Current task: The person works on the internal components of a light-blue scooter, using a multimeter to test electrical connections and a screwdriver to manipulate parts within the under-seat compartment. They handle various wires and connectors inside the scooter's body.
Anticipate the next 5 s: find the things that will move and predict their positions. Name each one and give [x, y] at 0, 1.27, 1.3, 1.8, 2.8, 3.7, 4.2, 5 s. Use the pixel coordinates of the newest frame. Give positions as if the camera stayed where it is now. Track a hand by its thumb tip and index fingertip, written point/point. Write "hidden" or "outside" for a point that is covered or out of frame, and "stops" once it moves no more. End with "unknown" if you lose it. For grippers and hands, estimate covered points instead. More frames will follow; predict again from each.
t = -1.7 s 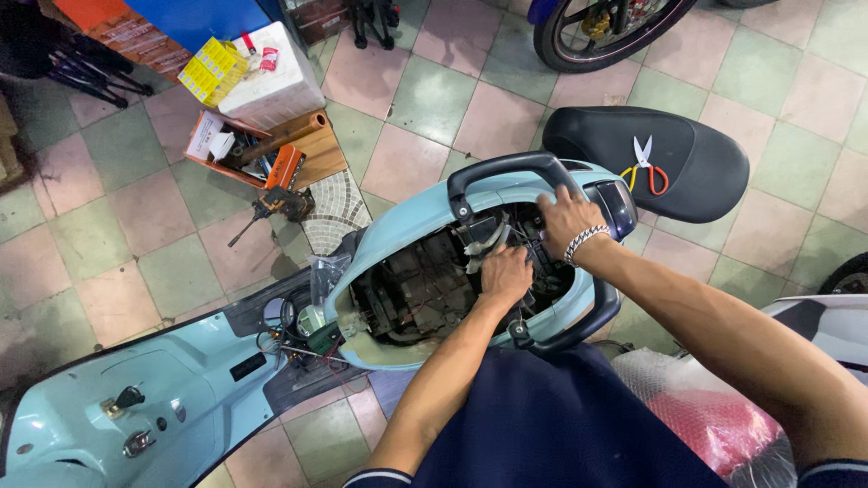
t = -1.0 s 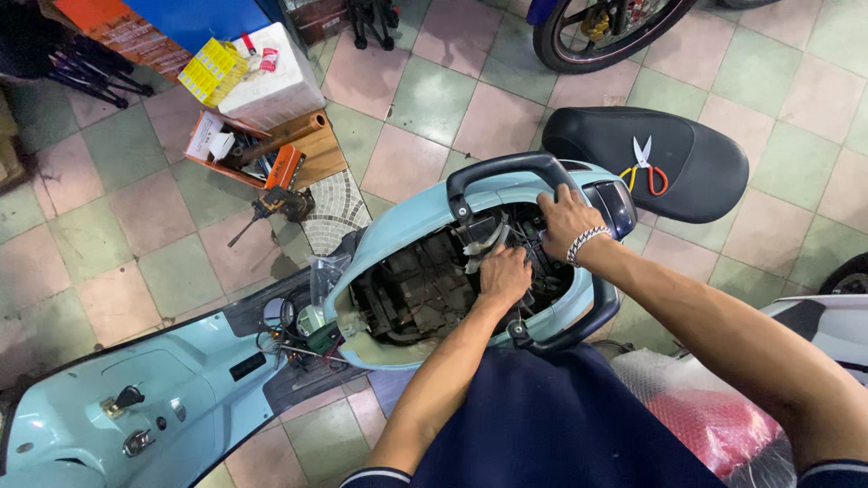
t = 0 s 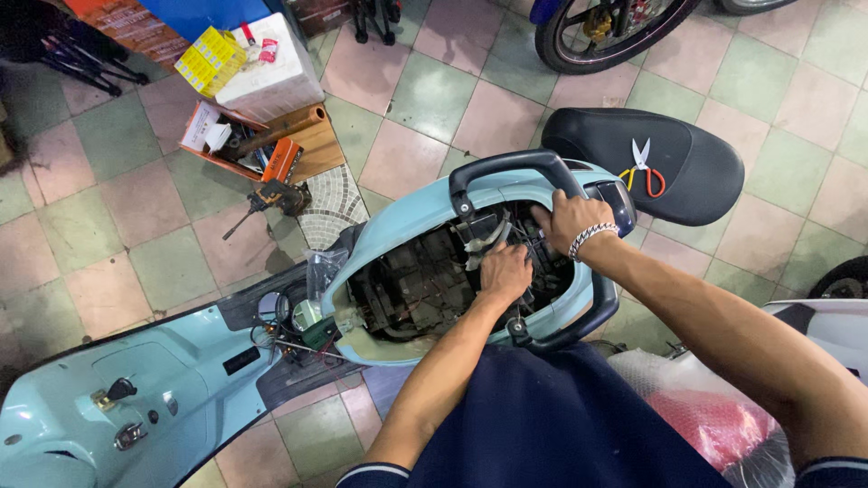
orange and black screwdriver: hidden hidden hidden hidden [554, 242] [588, 296] [603, 316] [466, 369]
small black part with wire and white connector: hidden hidden hidden hidden hidden [495, 317] [426, 354] [417, 473]
left hand: [531, 260]/[521, 257] [534, 258]/[525, 255] [534, 259]/[526, 255] [534, 257]/[525, 254] [535, 257]/[525, 259] [524, 323]/[512, 313] [446, 355]/[438, 356] [444, 463]/[431, 439]
right hand: [535, 221]/[563, 208] [551, 219]/[568, 205] [549, 216]/[576, 205] [558, 225]/[556, 207] [552, 223]/[573, 218] [614, 306]/[599, 299] [638, 321]/[595, 318] [446, 404]/[440, 387]

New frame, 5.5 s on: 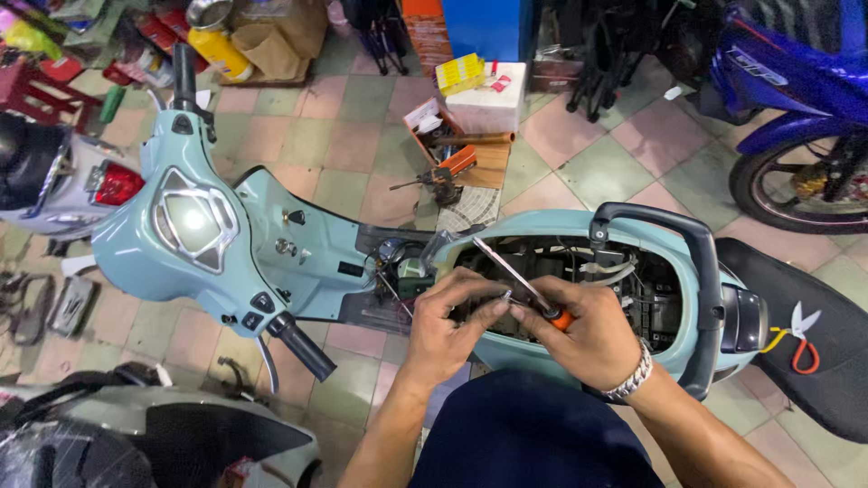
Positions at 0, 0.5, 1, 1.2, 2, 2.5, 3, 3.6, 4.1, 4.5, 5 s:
orange and black screwdriver: [536, 296] [712, 226] [495, 330] [472, 301] [464, 268] [402, 261] [392, 266] [397, 244] stops
small black part with wire and white connector: [472, 305] [452, 350] [478, 394] [450, 367] [451, 289] [468, 306] [490, 319] [535, 312] [614, 335] stops
left hand: [506, 308]/[503, 288] [486, 343]/[483, 334] [492, 387]/[488, 382] [462, 360]/[462, 363] [454, 280]/[457, 288] [417, 270]/[408, 278] [425, 270]/[420, 271] [487, 249]/[487, 254] [607, 270]/[597, 251] [600, 263]/[590, 252] [607, 273]/[590, 263]
right hand: [518, 314]/[521, 298] [639, 242]/[634, 236] [484, 344]/[483, 350] [464, 312]/[462, 319] [467, 276]/[470, 278] [460, 302]/[465, 305] [483, 317]/[490, 320] [524, 310]/[530, 311] [613, 333]/[612, 329] stops

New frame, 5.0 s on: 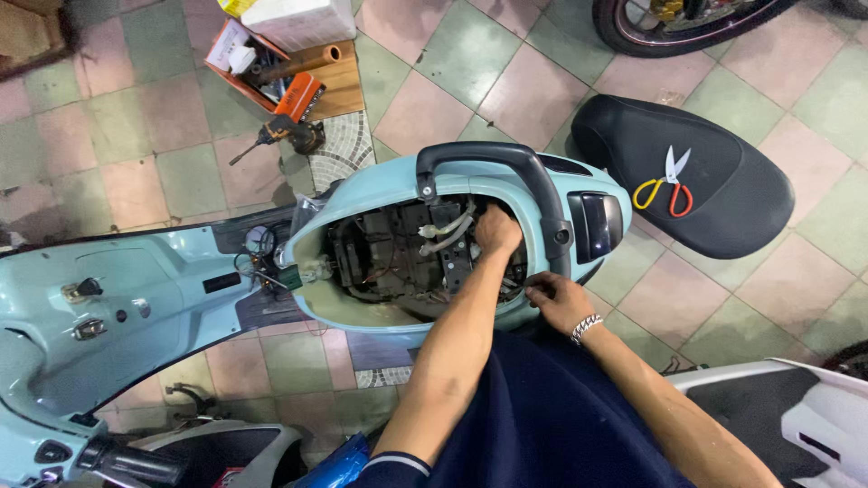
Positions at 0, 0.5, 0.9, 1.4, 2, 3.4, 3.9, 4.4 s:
small black part with wire and white connector: [534, 287] [537, 285] [525, 257] [495, 231] [502, 233] [503, 227] [494, 245] hidden
left hand: [513, 211]/[495, 203] [493, 207]/[488, 214] [487, 210]/[486, 214] [484, 210]/[482, 222] [491, 216]/[486, 216] [485, 216]/[480, 214] [439, 294]/[450, 287] [317, 331]/[331, 325]
right hand: [530, 291]/[529, 285] [529, 286]/[529, 281] [520, 261]/[523, 249] [494, 227]/[488, 234] [501, 228]/[498, 232] [506, 223]/[496, 226] [506, 239]/[499, 237] [369, 294]/[371, 297]

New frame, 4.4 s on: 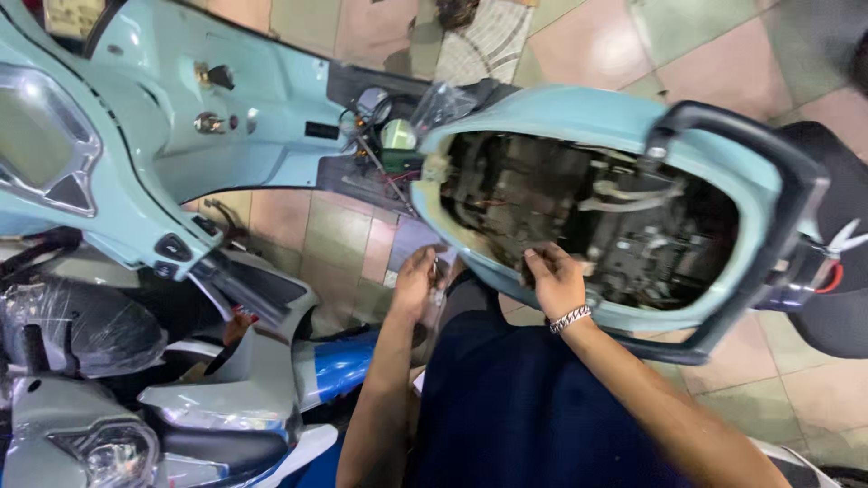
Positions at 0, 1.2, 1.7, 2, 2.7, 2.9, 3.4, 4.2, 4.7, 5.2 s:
orange and black screwdriver: [385, 176] [413, 194] [390, 178] [559, 279] [731, 409] [729, 411] [727, 398] [758, 362] [756, 354] [758, 350]
left hand: [433, 252]/[447, 252] [451, 196]/[446, 193] [406, 190]/[399, 187] [560, 318]/[556, 299] [738, 302]/[731, 302] [726, 292]/[730, 293] [719, 285]/[715, 288] [714, 298]/[701, 292] [701, 312]/[702, 289] [705, 310]/[705, 286]
right hand: [531, 250]/[526, 253] [463, 240]/[461, 241] [458, 251]/[473, 227] [535, 322]/[562, 283] [696, 434]/[714, 408] [698, 432]/[715, 407] [697, 418]/[712, 392] [716, 378]/[736, 358] [723, 360]/[742, 345] [727, 355]/[743, 339]

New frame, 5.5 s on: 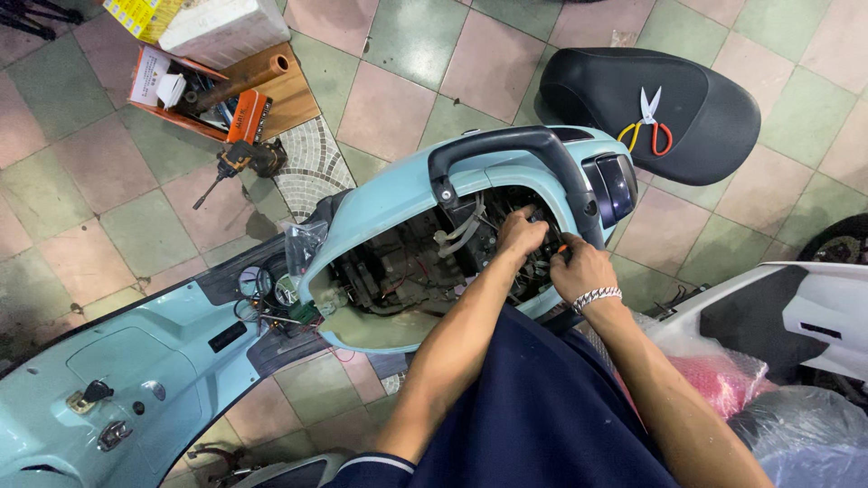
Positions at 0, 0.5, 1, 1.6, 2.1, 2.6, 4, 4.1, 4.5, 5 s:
orange and black screwdriver: [560, 245] [561, 239] [547, 226] [546, 222] [548, 221] [554, 226] hidden hidden hidden [544, 217]
left hand: [542, 227]/[535, 208] [543, 225]/[532, 202] [548, 218]/[544, 233] [554, 211]/[553, 228] [543, 203]/[537, 201] [532, 182]/[510, 172] [526, 188]/[507, 177] [526, 190]/[505, 173] [545, 209]/[551, 221] [545, 206]/[551, 215]
right hand: [558, 257]/[563, 234] [559, 246]/[564, 227] [543, 242]/[567, 216] [553, 235]/[578, 212] [548, 227]/[563, 221] [552, 237]/[552, 222] [532, 219]/[543, 199] [534, 224]/[534, 203] [531, 223]/[553, 203] [538, 231]/[568, 211]

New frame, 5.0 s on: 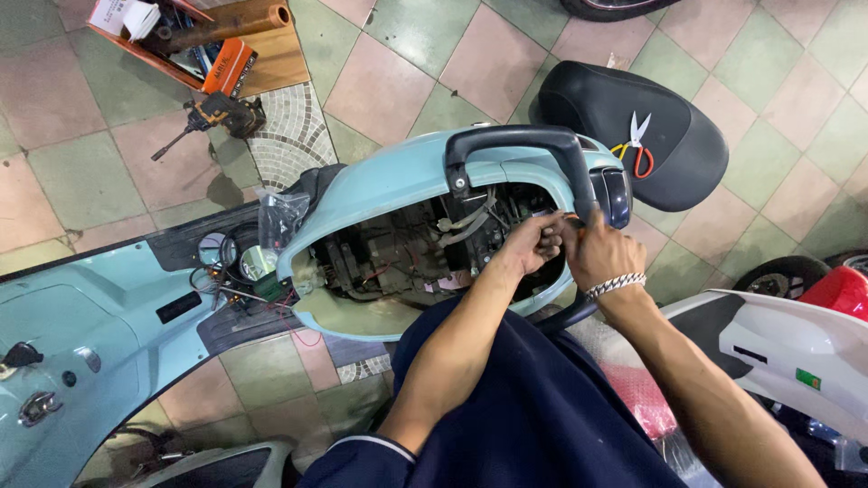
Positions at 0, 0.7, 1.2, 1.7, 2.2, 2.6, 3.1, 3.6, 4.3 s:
orange and black screwdriver: [570, 221] [571, 222] [565, 228] [553, 238] [557, 244] [560, 245] [597, 291] [577, 276] [582, 262]
left hand: [559, 211]/[565, 220] [563, 211]/[565, 223] [565, 210]/[557, 225] [548, 240]/[552, 248] [554, 255]/[545, 256] [562, 255]/[557, 255] [531, 227]/[535, 230] [519, 223]/[522, 224] [526, 217]/[527, 215]
right hand: [563, 233]/[593, 218] [564, 230]/[588, 215] [571, 244]/[577, 221] [570, 229]/[577, 212] [574, 230]/[585, 228] [570, 225]/[589, 228] [605, 309]/[615, 305] [590, 280]/[579, 296] [577, 269]/[587, 264]

